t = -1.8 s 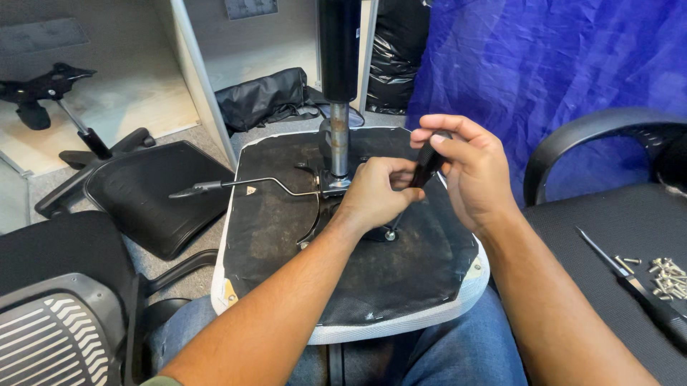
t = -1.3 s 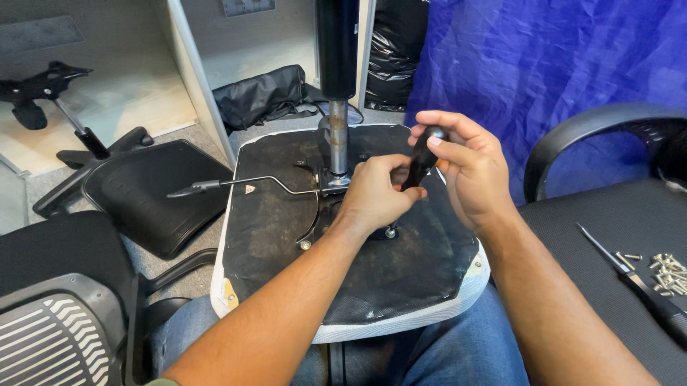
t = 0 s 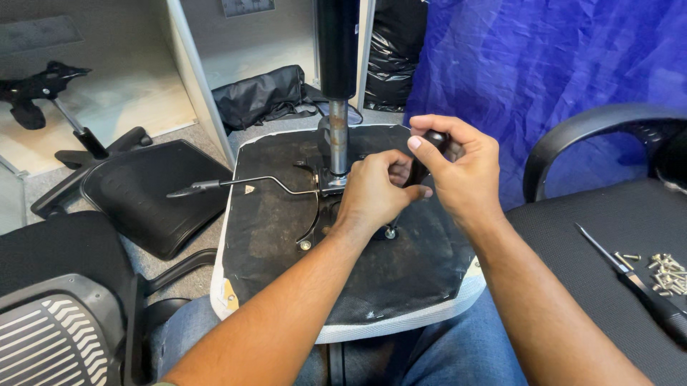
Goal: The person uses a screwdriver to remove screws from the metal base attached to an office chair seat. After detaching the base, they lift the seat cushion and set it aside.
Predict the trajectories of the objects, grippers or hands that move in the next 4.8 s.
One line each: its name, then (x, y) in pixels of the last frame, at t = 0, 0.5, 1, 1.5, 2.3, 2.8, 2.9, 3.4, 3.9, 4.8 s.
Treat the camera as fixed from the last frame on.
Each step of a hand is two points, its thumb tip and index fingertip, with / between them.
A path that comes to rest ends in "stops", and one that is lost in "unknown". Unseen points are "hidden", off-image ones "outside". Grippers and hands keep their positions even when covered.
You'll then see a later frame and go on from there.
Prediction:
left hand: (430, 194)/(412, 171) (427, 193)/(411, 170) (427, 192)/(414, 167) (413, 190)/(411, 181) (420, 194)/(423, 174) (418, 195)/(418, 171) (417, 196)/(419, 176) (420, 195)/(406, 179) (423, 194)/(413, 169) (423, 189)/(414, 165)

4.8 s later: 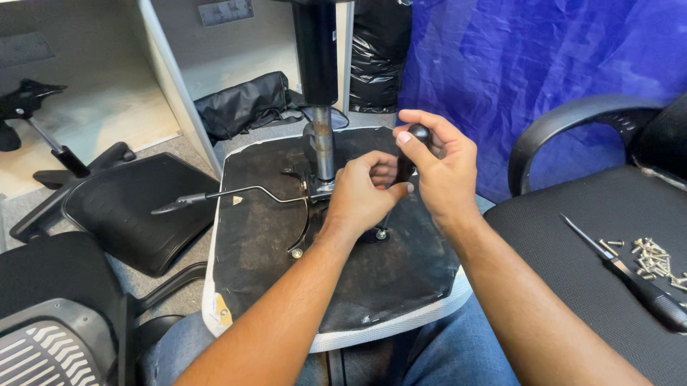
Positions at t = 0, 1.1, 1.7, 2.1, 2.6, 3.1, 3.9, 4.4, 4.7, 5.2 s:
black-handled screwdriver: (403, 174) (400, 174) (399, 175) (398, 177) (404, 175) (400, 176) (386, 182) (346, 221) (344, 227) (346, 241)
small silver screw: (381, 234) (381, 234) (381, 234) (381, 234) (381, 234) (381, 234) (381, 234) (367, 226) (366, 226) (376, 240)
left hand: (409, 190)/(399, 167) (408, 198)/(396, 179) (407, 205)/(390, 181) (406, 201)/(402, 185) (411, 189)/(406, 170) (411, 193)/(408, 169) (396, 195)/(386, 183) (351, 231)/(337, 226) (350, 236)/(336, 228) (353, 248)/(346, 224)
right hand: (402, 135)/(403, 115) (396, 144)/(401, 114) (399, 138)/(404, 116) (408, 130)/(402, 113) (419, 130)/(409, 117) (417, 136)/(410, 113) (429, 152)/(407, 155) (369, 237)/(365, 221) (373, 234)/(370, 229) (378, 241)/(380, 236)

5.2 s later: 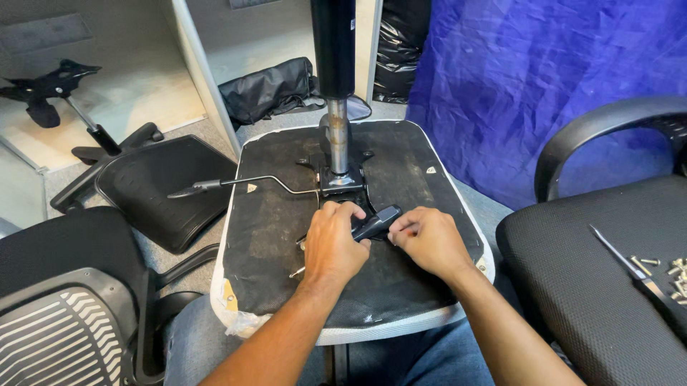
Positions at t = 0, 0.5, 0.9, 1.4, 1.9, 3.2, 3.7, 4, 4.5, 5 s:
black-handled screwdriver: (361, 233) (329, 260) (343, 247) (343, 247) (343, 247) (343, 247) (343, 247) (343, 247) (364, 256) (520, 240)
small silver screw: (391, 235) (409, 230) (467, 230) (598, 249) outside hidden hidden hidden hidden hidden
left hand: (367, 240)/(361, 216) (407, 239)/(407, 223) (460, 235)/(456, 224) (584, 254)/(578, 242) (669, 269)/(671, 261) (559, 221)/(561, 212) (410, 211)/(415, 200) (319, 209)/(320, 200) (319, 229)/(312, 221) (318, 224)/(314, 221)
right hand: (392, 235)/(395, 230) (410, 228)/(405, 225) (467, 223)/(462, 222) (592, 244)/(588, 242) outside (560, 222)/(557, 219) (416, 226)/(417, 210) (378, 252)/(364, 219) (386, 264)/(382, 244) (523, 250)/(538, 237)

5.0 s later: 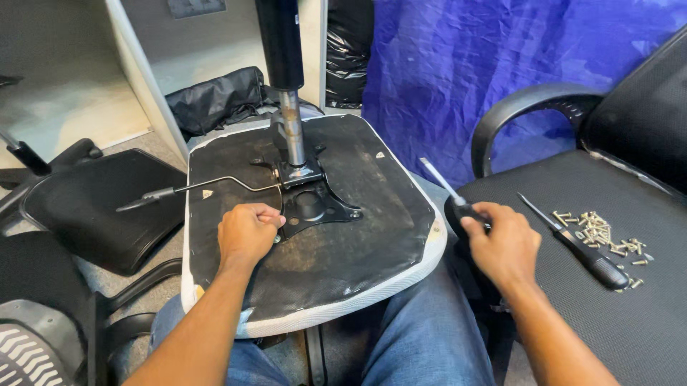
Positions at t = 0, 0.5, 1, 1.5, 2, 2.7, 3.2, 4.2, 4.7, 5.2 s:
black-handled screwdriver: (462, 206) (535, 235) (570, 216) stops
black screwdriver with silver label: (572, 240) (572, 240) (567, 233) (569, 240) (575, 245) (514, 180) (390, 193) (373, 218) (296, 180) (264, 185)
left hand: (281, 218)/(276, 216) (281, 218)/(277, 213) (337, 197)/(337, 187) (507, 215)/(511, 210) (471, 229)/(476, 223) (290, 198)/(266, 195) (285, 202)/(276, 208) (288, 214)/(280, 215) (279, 243)/(280, 220) (281, 243)/(284, 232)
right hand: (467, 222)/(477, 209) (539, 245)/(552, 235) (594, 254)/(598, 243) (580, 267)/(589, 253) (585, 265)/(594, 250) (543, 183)/(542, 182) (425, 186)/(424, 183) (407, 192)/(406, 195) (321, 138)/(330, 113) (266, 144)/(288, 117)

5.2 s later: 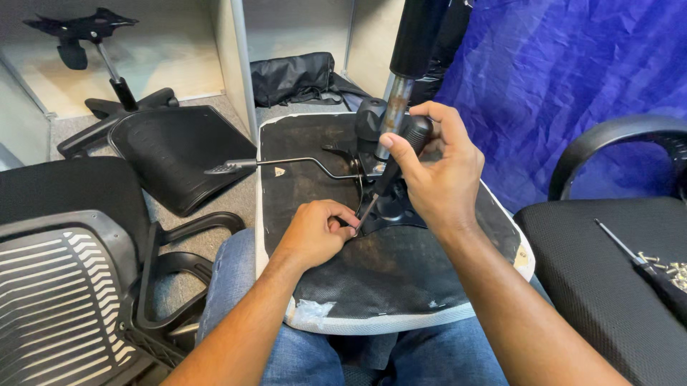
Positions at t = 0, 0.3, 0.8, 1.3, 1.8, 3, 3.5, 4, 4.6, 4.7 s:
black screwdriver with silver label: (389, 175) (383, 171) (375, 165) (372, 170) (372, 169) (385, 184) stops
left hand: (350, 233)/(355, 223) (354, 227)/(357, 220) (352, 225)/(355, 217) (352, 225)/(354, 218) (355, 218)/(360, 201) (375, 201)/(385, 175) (374, 196)/(379, 176) (381, 193)/(379, 172) stops
right hand: (385, 135)/(412, 113) (368, 121)/(405, 112) (365, 118)/(384, 101) (364, 147)/(369, 104) (377, 152)/(364, 113) (408, 151)/(393, 115) (393, 151)/(400, 119) (397, 150)/(393, 115) stops

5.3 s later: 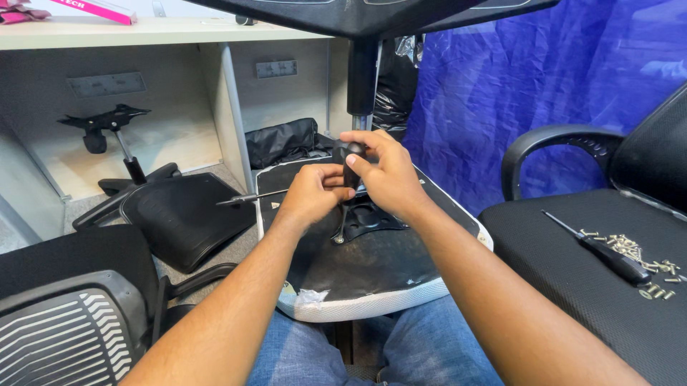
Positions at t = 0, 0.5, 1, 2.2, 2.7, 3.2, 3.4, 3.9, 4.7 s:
left hand: (353, 195)/(357, 173) (355, 199)/(354, 177) (355, 200)/(344, 183) (351, 200)/(345, 189) (352, 199)/(354, 182) (351, 200)/(353, 183) (351, 199)/(350, 183) (351, 205)/(342, 201) (354, 202)/(353, 184)

